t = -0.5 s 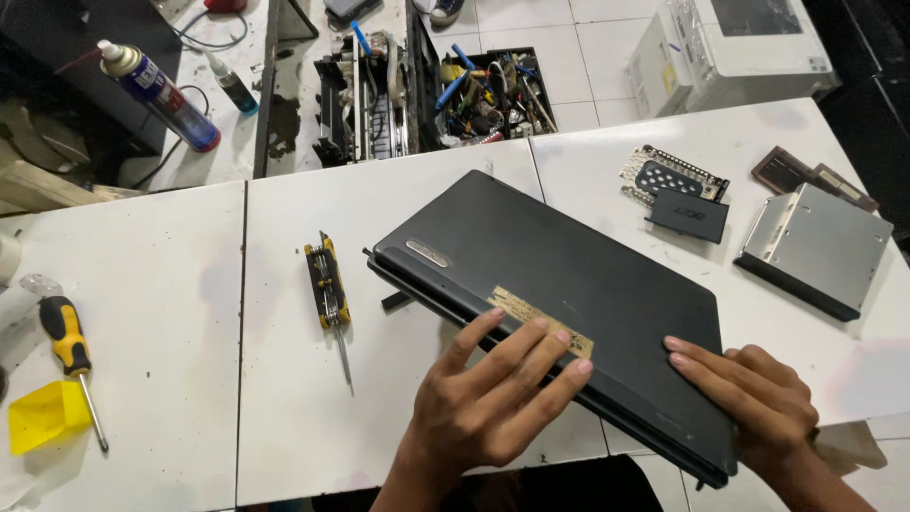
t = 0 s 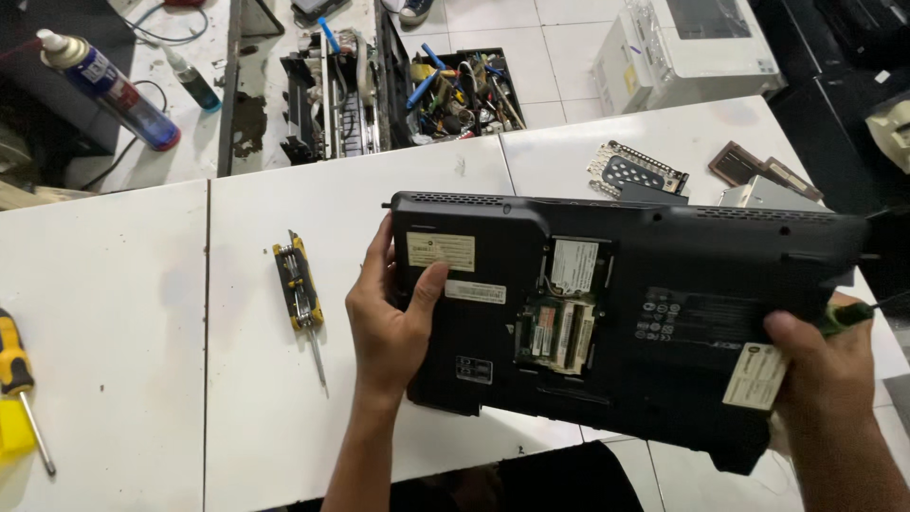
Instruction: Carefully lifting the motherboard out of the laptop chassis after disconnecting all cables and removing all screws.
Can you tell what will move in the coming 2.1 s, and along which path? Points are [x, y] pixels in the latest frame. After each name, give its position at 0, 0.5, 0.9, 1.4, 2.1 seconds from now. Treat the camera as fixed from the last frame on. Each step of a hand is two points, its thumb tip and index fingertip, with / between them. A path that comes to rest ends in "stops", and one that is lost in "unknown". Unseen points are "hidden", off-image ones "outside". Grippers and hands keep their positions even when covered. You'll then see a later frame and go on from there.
black Acer laptop: [604, 324] [523, 303] [531, 310] [562, 322] [539, 312]
green-handled screwdriver: [847, 316] [665, 237] [663, 238] [684, 232] hidden
left hand: [441, 272]/[395, 223] [400, 258]/[371, 259] [401, 253]/[363, 221] [378, 257]/[385, 242] [462, 277]/[458, 247]
right hand: [772, 319]/[808, 285] [629, 232]/[617, 226] [629, 232]/[621, 239] [653, 231]/[647, 253] [635, 235]/[655, 244]

